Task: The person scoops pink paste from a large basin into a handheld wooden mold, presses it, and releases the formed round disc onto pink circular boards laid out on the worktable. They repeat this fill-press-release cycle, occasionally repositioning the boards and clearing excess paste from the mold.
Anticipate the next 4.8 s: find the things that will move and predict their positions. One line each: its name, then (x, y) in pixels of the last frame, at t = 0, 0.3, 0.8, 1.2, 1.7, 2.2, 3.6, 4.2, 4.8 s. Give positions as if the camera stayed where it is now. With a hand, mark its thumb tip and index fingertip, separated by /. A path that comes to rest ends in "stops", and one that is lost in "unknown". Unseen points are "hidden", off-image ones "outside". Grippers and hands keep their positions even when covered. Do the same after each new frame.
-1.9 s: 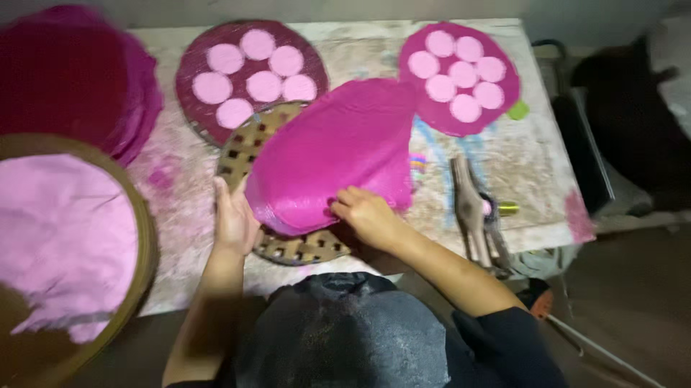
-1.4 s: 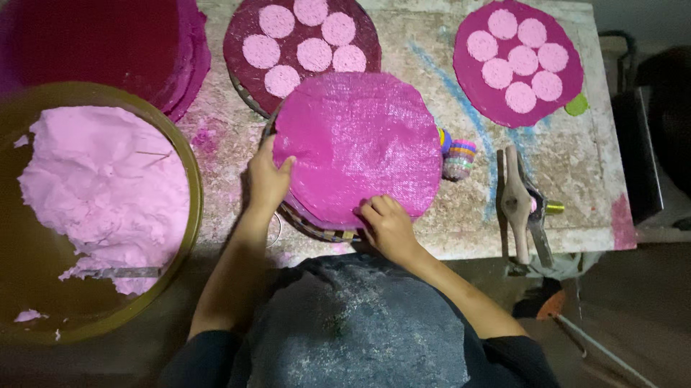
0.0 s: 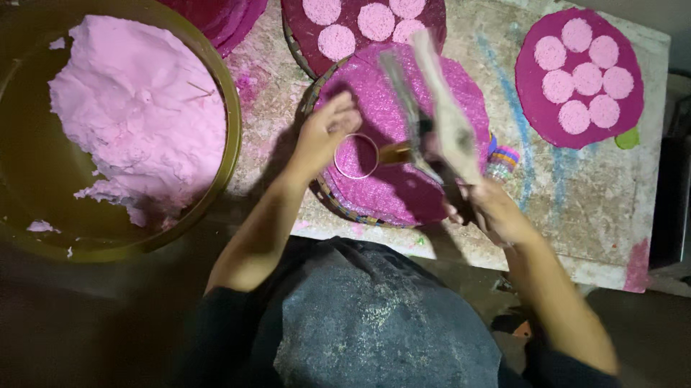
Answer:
wooden dough press with brass barrel: (441, 140) (390, 147) (357, 141) (368, 127) (372, 133) (362, 125) (283, 263) (70, 191) (30, 169)
thin white ring: (356, 156) (360, 139) (366, 112) (371, 90) stops
left hand: (357, 113)/(354, 88) (281, 64)/(324, 76) (253, 80)/(284, 96) (270, 53)/(297, 76) (280, 69)/(302, 89) (266, 42)/(301, 63) (275, 257)/(307, 236) (50, 227)/(106, 197) (65, 167)/(42, 149)
right hand: (475, 183)/(444, 197) (432, 158)/(427, 192) (386, 150)/(406, 180) (394, 140)/(409, 152) (395, 140)/(408, 157) (387, 133)/(396, 141) (337, 271)/(339, 214) (169, 84)/(118, 85) (141, 105)/(70, 104)

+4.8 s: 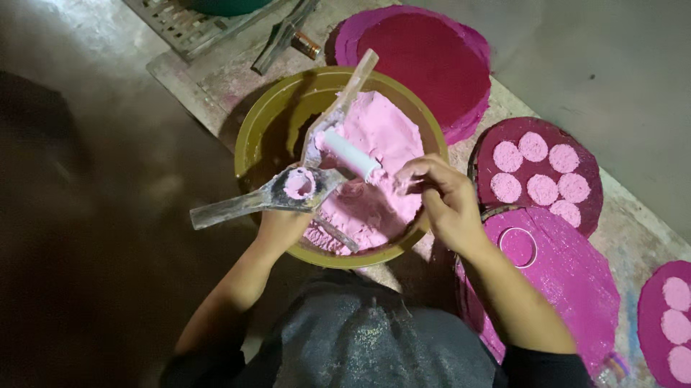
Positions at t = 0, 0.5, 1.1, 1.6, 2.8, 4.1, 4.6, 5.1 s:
wooden dough press with brass barrel: (302, 181) (261, 171) (259, 176) (259, 173) (305, 183) (306, 141) (317, 179) (320, 182)
flat narrow spatula: (335, 233) (335, 233) (335, 233) (303, 184) (394, 193) (348, 179) (356, 165) (335, 181)
left hand: (324, 193)/(321, 175) (284, 171)/(276, 163) (284, 171)/(274, 160) (281, 168)/(268, 159) (320, 176)/(307, 152) (326, 141)/(300, 103) (344, 186)/(334, 154) (333, 195)/(347, 172)
right hand: (426, 196)/(393, 175) (362, 199)/(348, 179) (292, 174)/(300, 128) (328, 201)/(336, 197) (434, 200)/(409, 194) (366, 204)/(357, 172) (379, 164)/(382, 161) (350, 189)/(351, 177)

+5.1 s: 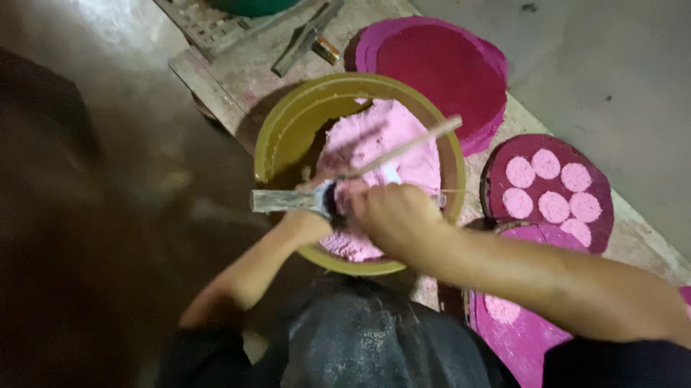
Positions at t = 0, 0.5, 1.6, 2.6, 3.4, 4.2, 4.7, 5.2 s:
round magenta mesh mat: (529, 318) (529, 318) (529, 318) (529, 318) (529, 318) (611, 350) (587, 331) (576, 322)
wooden dough press with brass barrel: (337, 194) (331, 194) (313, 161) (300, 136) (483, 302) outside outside (631, 377)
thin white ring: (527, 264) (527, 264) (527, 264) (527, 264) (527, 264) (527, 264) (527, 264) (501, 307)
flat narrow spatula: (362, 197) (378, 196) (361, 179) (345, 194) hidden hidden (357, 263) (357, 263)
round woven bamboo tray: (521, 313) (521, 313) (521, 313) (521, 313) (521, 313) (554, 330) (553, 326) (557, 323)
left hand: (349, 207)/(364, 185) (349, 213)/(347, 179) (326, 154)/(311, 129) (314, 141)/(280, 91) (458, 314)/(472, 292) (532, 266)/(516, 223) (481, 312)/(493, 273) (497, 326)/(515, 295)
right hand: (369, 204)/(370, 192) (424, 201)/(409, 184) (381, 203)/(363, 173) (365, 220)/(351, 190) (568, 360)/(621, 345) outside outside outside

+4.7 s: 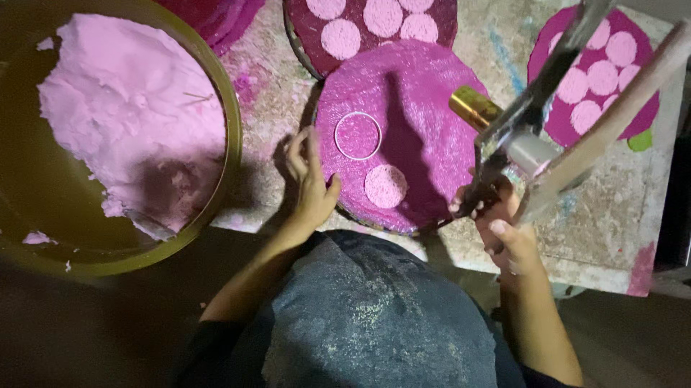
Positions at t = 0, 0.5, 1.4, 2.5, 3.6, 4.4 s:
wooden dough press with brass barrel: (518, 149) (461, 149) (365, 127) (372, 114) (512, 118) (394, 81)
thin white ring: (357, 136) (355, 153) hidden (351, 151) (367, 128) (365, 107)
left hand: (341, 170)/(322, 127) (352, 176)/(348, 137) (258, 58)/(279, 68) (280, 38)/(298, 48) (362, 162)/(363, 88) outside/(317, 19)
right hand: (494, 227)/(480, 173) (468, 225)/(449, 175) (404, 145)/(414, 189) (406, 134)/(412, 154) (548, 163)/(493, 136) (432, 91)/(432, 132)

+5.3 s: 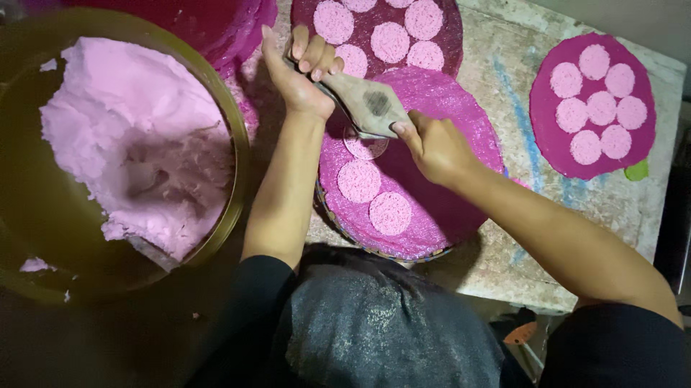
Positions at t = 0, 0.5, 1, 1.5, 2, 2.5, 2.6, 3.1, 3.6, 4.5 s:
wooden dough press with brass barrel: (369, 108) (481, 116) (519, 162) (522, 177) (511, 181) (267, 318) (228, 328) outside outside outside
thin white ring: (366, 138) (367, 135) (365, 134) (364, 134) (365, 135) (361, 116) stops
flat narrow spatula: (153, 252) (153, 252) (153, 252) (153, 252) (153, 252) hidden hidden hidden (90, 222) (13, 240)
left hand: (256, 12)/(294, 50) (359, 141)/(361, 136) (354, 157)/(357, 156) (346, 139)/(356, 137) (364, 155)/(381, 115) (258, 316)/(276, 282) (233, 289)/(267, 263) outside/(43, 254) outside outside
right hand: (398, 126)/(409, 135) (519, 145)/(493, 172) (538, 209)/(495, 201) (539, 219)/(494, 214) (516, 225)/(486, 216) (320, 334)/(311, 266) (260, 360)/(272, 305) (190, 175)/(163, 168) (145, 235)/(157, 214) (76, 223)/(84, 202)

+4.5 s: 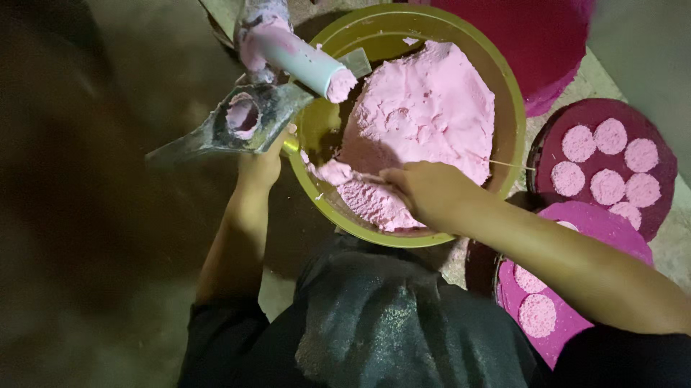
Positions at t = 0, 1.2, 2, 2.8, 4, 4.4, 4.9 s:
wooden dough press with brass barrel: (246, 113) (290, 100) (328, 113) (353, 126) (375, 139) (356, 133) (337, 103)
flat narrow spatula: (362, 177) hidden (448, 206) (441, 154) (458, 159) (451, 155) (433, 162)
left hand: (291, 123)/(292, 113) (327, 104)/(325, 95) (360, 117)/(339, 83) (366, 144)/(365, 126) (386, 144)/(402, 97) (378, 144)/(385, 92) (358, 131)/(360, 116)
right hand: (382, 188)/(381, 173) (363, 147)/(360, 131) (486, 219)/(453, 201) (517, 189)/(477, 156) (511, 185)/(478, 149) (524, 195)/(487, 157) (495, 200)/(481, 154)

